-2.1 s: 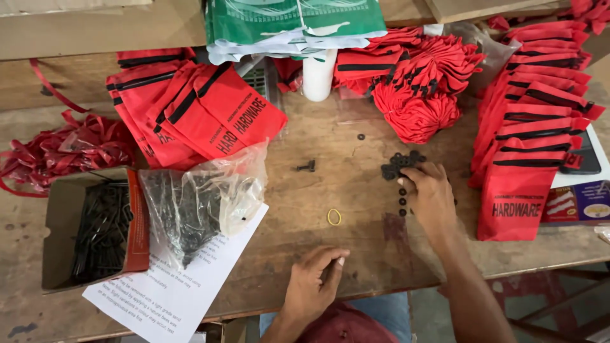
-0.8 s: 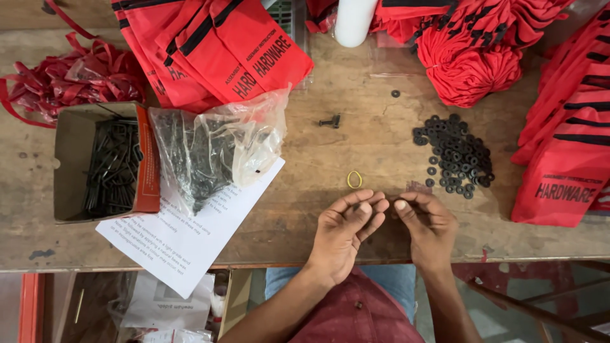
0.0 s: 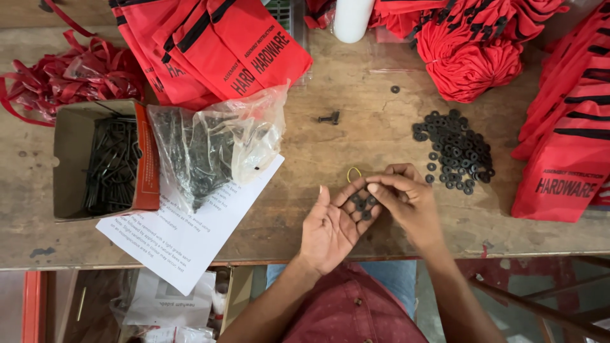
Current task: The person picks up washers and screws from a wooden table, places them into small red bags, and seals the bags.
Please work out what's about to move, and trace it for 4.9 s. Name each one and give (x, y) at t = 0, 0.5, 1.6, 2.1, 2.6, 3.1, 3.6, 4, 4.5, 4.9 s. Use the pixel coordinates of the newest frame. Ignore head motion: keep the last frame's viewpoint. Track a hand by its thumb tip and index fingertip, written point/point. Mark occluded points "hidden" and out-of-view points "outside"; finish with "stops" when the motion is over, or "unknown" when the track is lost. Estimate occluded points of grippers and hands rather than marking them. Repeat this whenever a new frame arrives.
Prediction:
handful of black washers: (363, 205) (362, 195) (358, 191) (361, 197) (377, 196) (369, 201) (375, 201) (366, 204) (366, 202) (359, 202)
left hand: (320, 185)/(365, 180) (317, 189)/(363, 182) (307, 185)/(362, 176) (308, 186)/(360, 176) (319, 184)/(375, 177) (311, 187)/(373, 183) (317, 188)/(375, 179) (311, 194)/(365, 185) (309, 190)/(364, 181) (304, 189)/(361, 178)
right hand: (374, 191)/(371, 178) (363, 215)/(367, 203) (364, 217)/(359, 198) (390, 215)/(395, 202) outside outside (500, 215)/(503, 202) (473, 169)/(475, 154) (394, 214)/(398, 204) (417, 227)/(414, 214)

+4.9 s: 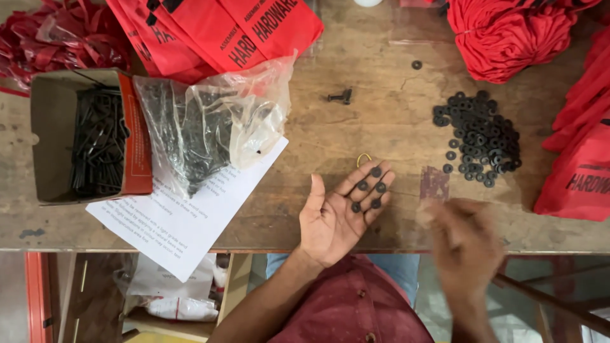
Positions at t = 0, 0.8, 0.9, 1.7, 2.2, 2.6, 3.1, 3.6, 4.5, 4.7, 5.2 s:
handful of black washers: (371, 189) (367, 188) (368, 191) (359, 184) (361, 185) (367, 183) (361, 188) stops
left hand: (311, 172)/(374, 162) (290, 175)/(372, 162) (291, 175)/(371, 164) (288, 176)/(360, 156) (289, 175)/(361, 157) (295, 173)/(370, 162) (290, 177)/(366, 160) (290, 178)/(366, 161) (285, 178)/(365, 159) stops
right hand: (431, 216)/(430, 202) (481, 172)/(486, 163) (442, 184)/(446, 171) (432, 178)/(433, 167) (409, 188)/(418, 175) (354, 202)/(357, 183) (445, 199)/(451, 190) (414, 191)/(420, 176) (398, 238)/(390, 226) (411, 246)/(404, 231) (398, 244)/(388, 223)

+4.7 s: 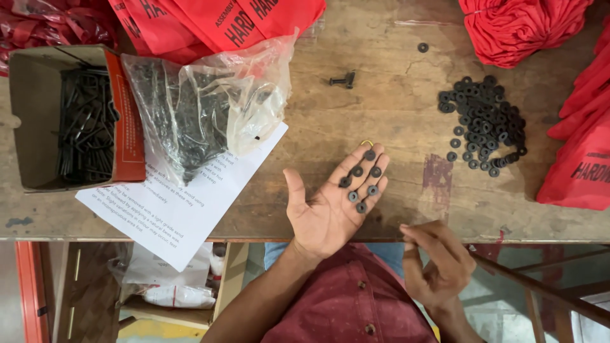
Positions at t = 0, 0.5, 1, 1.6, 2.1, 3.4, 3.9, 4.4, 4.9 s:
right hand: (413, 238)/(407, 223) (399, 235)/(390, 214) (381, 239)/(369, 212) (478, 162)/(483, 148) (452, 149)/(457, 149) (383, 223)/(375, 202) (371, 228)/(355, 200) (368, 228)/(348, 188) (385, 225)/(376, 189)

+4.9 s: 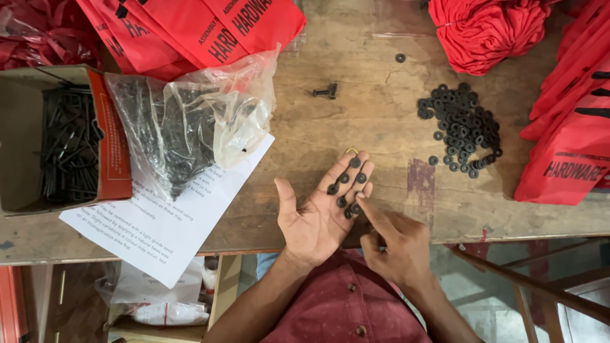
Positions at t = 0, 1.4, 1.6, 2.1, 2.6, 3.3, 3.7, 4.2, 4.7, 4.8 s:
red HARDWARE zipper pouch: (251, 19) (251, 19) (251, 19) (251, 19) (251, 19) (251, 19) (251, 19) outside hidden hidden
handful of black washers: (349, 190) (356, 185) (359, 182) (364, 185) (369, 178) (375, 178) stops
left hand: (272, 178)/(355, 155) (310, 168)/(356, 156) (332, 166)/(368, 174) (355, 183)/(398, 160) (283, 56)/(274, 27) outside outside outside outside unknown
right hand: (375, 229)/(363, 193) (409, 189)/(389, 170) (394, 174)/(370, 162) (371, 172)/(351, 162) (387, 158)/(361, 160) (394, 157)/(362, 162) stops

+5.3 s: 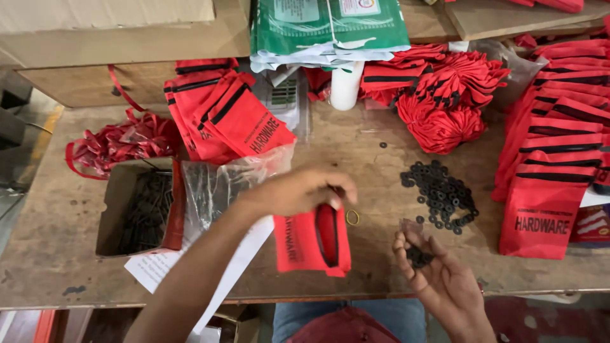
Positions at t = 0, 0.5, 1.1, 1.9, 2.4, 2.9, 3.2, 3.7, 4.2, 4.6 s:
red HARDWARE zipper pouch: (310, 238) (325, 225) (316, 226) (318, 223) (330, 219) (338, 208) (391, 226) (561, 241) (562, 229) (554, 206)
handful of black washers: (418, 256) (426, 243) (381, 229) hidden hidden hidden hidden hidden hidden hidden
left hand: (332, 196)/(351, 199) (375, 225)/(358, 208) (349, 226)/(347, 209) (358, 232)/(351, 210) (352, 229)/(344, 203) (339, 207)/(327, 190) (405, 234)/(388, 214) (413, 263)/(407, 242) (399, 270)/(392, 251) (406, 285)/(400, 265)
right hand: (436, 239)/(411, 236) (445, 225)/(413, 223) (392, 206)/(363, 215) (378, 189)/(343, 213) (384, 176)/(327, 204) (425, 246)/(449, 206) (420, 264)/(427, 236) (586, 255)/(607, 248) (519, 254)/outside (515, 222)/(600, 219)

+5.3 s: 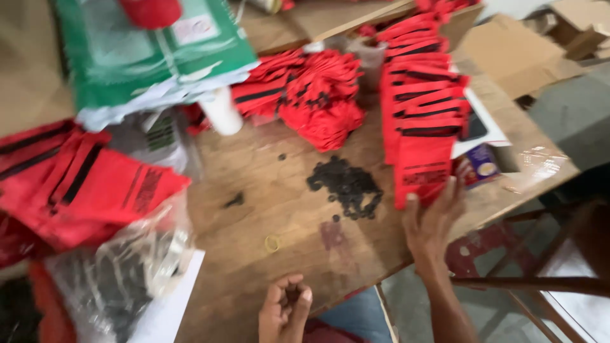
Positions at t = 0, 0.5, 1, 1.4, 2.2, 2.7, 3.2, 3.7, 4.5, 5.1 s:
left hand: (305, 295)/(297, 280) (278, 295)/(274, 286) (280, 298)/(277, 290) (277, 297)/(274, 288) (215, 287)/(263, 262) (201, 292)/(256, 261) stops
right hand: (405, 198)/(451, 178) (351, 214)/(350, 201) (329, 204)/(326, 196) (334, 202)/(337, 196) (276, 281)/(269, 270) (320, 223)/(319, 213) (297, 247)/(294, 237) (316, 222)/(315, 211) (325, 214)/(323, 203) (325, 209)/(323, 200)

